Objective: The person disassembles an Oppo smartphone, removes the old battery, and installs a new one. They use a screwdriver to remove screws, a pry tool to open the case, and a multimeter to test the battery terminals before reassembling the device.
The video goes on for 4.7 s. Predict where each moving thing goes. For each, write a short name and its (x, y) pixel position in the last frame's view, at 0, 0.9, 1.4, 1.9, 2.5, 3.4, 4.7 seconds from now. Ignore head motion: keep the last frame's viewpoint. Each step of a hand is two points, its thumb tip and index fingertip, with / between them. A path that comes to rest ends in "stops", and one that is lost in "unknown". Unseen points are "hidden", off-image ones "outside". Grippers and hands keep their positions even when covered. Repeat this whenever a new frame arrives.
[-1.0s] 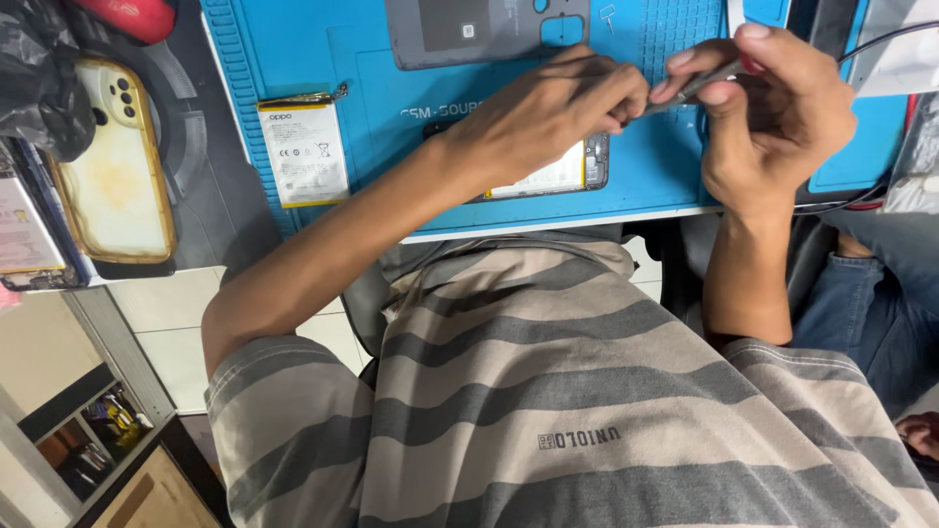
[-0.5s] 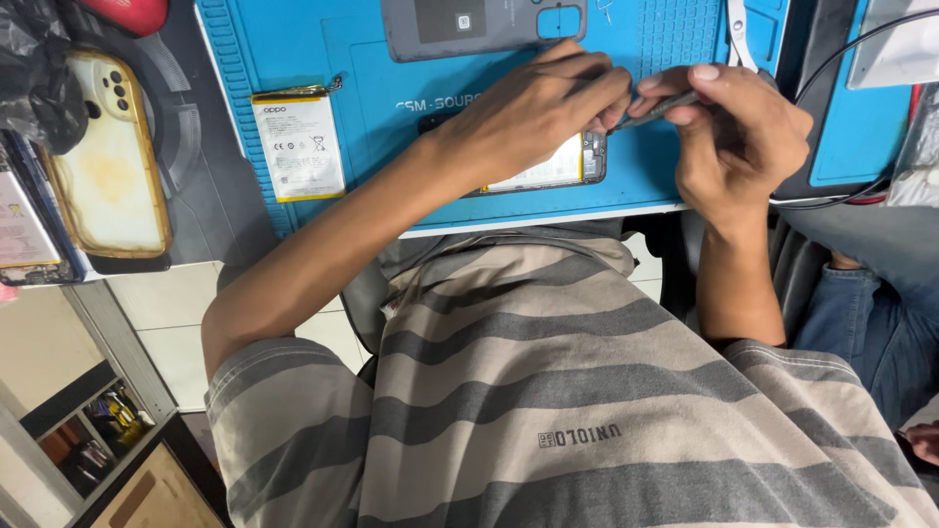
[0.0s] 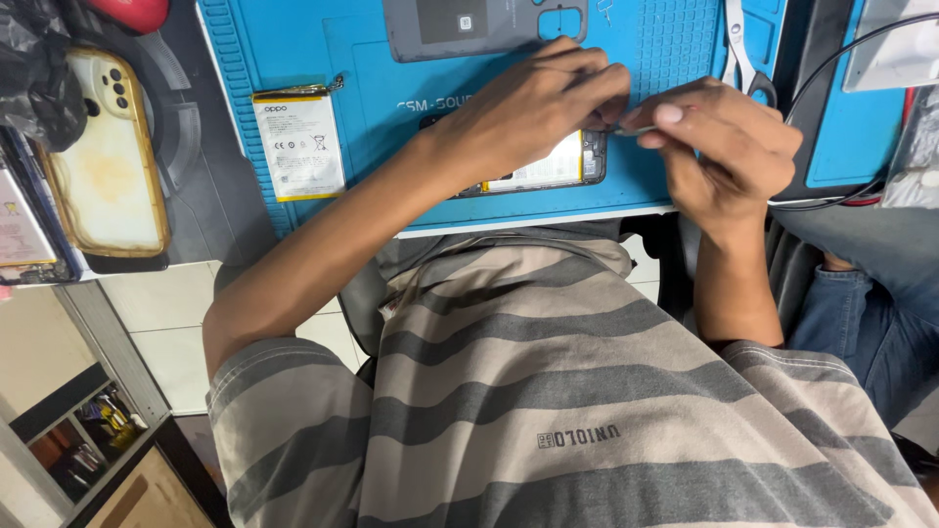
precision screwdriver with red cap: (648, 128) (664, 129) (658, 129) (668, 118) (776, 140) (737, 160) (634, 162)
right hand: (656, 113)/(665, 109) (653, 149)/(665, 128) (644, 152)/(659, 113) (665, 109)/(697, 79) (780, 152)/(919, 118) (732, 163)/(834, 139) (607, 161)/(665, 133)

